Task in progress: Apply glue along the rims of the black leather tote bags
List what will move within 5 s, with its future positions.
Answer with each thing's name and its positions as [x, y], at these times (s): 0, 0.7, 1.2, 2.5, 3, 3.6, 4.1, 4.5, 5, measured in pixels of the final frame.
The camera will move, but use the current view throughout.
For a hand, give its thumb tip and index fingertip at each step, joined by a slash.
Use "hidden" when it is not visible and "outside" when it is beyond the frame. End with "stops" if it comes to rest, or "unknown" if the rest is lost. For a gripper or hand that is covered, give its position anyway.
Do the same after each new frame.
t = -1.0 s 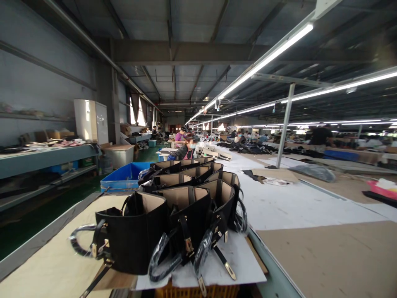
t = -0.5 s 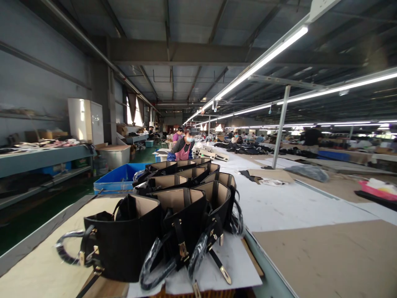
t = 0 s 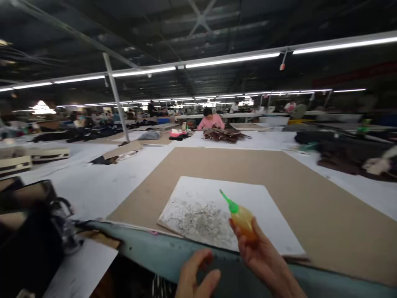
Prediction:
glue squeeze bottle with green nozzle: [243, 222] [236, 225] [207, 239] [210, 254] [213, 255] [218, 257] [224, 255] [228, 256] [230, 257]
left hand: [216, 274]/[212, 254] [245, 236]/[242, 219] [203, 248]/[212, 233] [206, 261]/[216, 250] [213, 266]/[220, 251] [222, 270]/[225, 251] [226, 264]/[232, 251] [230, 266]/[236, 254] [226, 257]/[235, 250]
right hand: [250, 223]/[239, 217] [245, 224]/[230, 222] [212, 211]/[212, 211] [206, 206]/[208, 211] [218, 198]/[216, 204] [232, 196]/[229, 201] [243, 196]/[241, 201] [248, 196]/[245, 199] [250, 204]/[247, 209]

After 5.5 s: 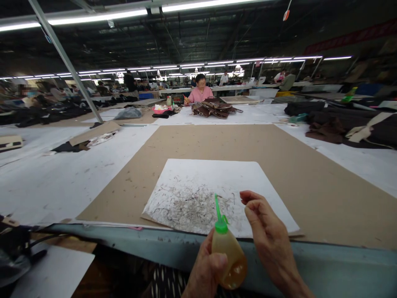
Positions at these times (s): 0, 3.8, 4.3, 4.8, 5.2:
glue squeeze bottle with green nozzle: [228, 255] hidden hidden hidden [316, 214]
white wiping cloth: hidden outside outside outside [335, 207]
right hand: [248, 208]/[247, 217] outside unknown

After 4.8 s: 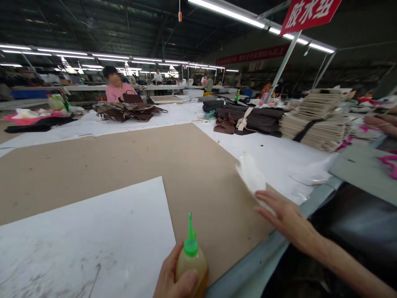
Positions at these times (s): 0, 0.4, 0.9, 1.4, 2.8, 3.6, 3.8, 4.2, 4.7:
white wiping cloth: [253, 178] [204, 243] [215, 273] outside hidden hidden hidden hidden hidden
right hand: [258, 207]/[255, 195] outside [184, 208]/[181, 207] [179, 219]/[183, 223] unknown

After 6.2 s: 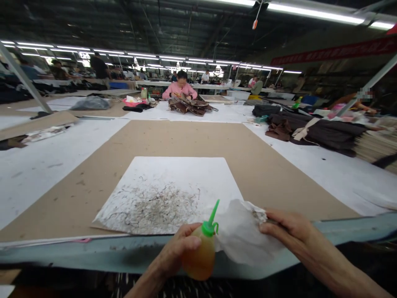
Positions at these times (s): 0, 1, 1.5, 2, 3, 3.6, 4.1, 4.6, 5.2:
glue squeeze bottle with green nozzle: [200, 251] [203, 221] [205, 227] [210, 225] [184, 247] [218, 215] [273, 195] [267, 193] [268, 192]
white wiping cloth: [243, 232] [248, 210] [249, 210] [263, 288] [307, 200] [287, 186] [358, 210] [368, 190] [368, 190]
left hand: [200, 244]/[214, 238] [206, 224]/[208, 210] [207, 235]/[208, 221] [208, 229]/[218, 223] [185, 259]/[190, 236] [228, 222]/[224, 204] [286, 198]/[277, 189] [275, 196]/[263, 183] [275, 219]/[283, 205]
right hand: [257, 223]/[259, 232] [241, 228]/[226, 222] [234, 224]/[228, 228] [233, 235]/[244, 246] [295, 204]/[294, 201] [326, 194]/[301, 186] [333, 175]/[344, 175] [342, 172]/[341, 163] [317, 221]/[315, 227]

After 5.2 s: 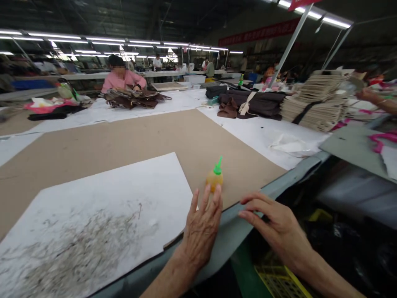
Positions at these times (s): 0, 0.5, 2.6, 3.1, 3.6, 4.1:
left hand: [216, 213]/[222, 195] [210, 254]/[219, 228] unknown
right hand: [243, 211]/[243, 217] [206, 248]/[197, 253] outside outside outside outside

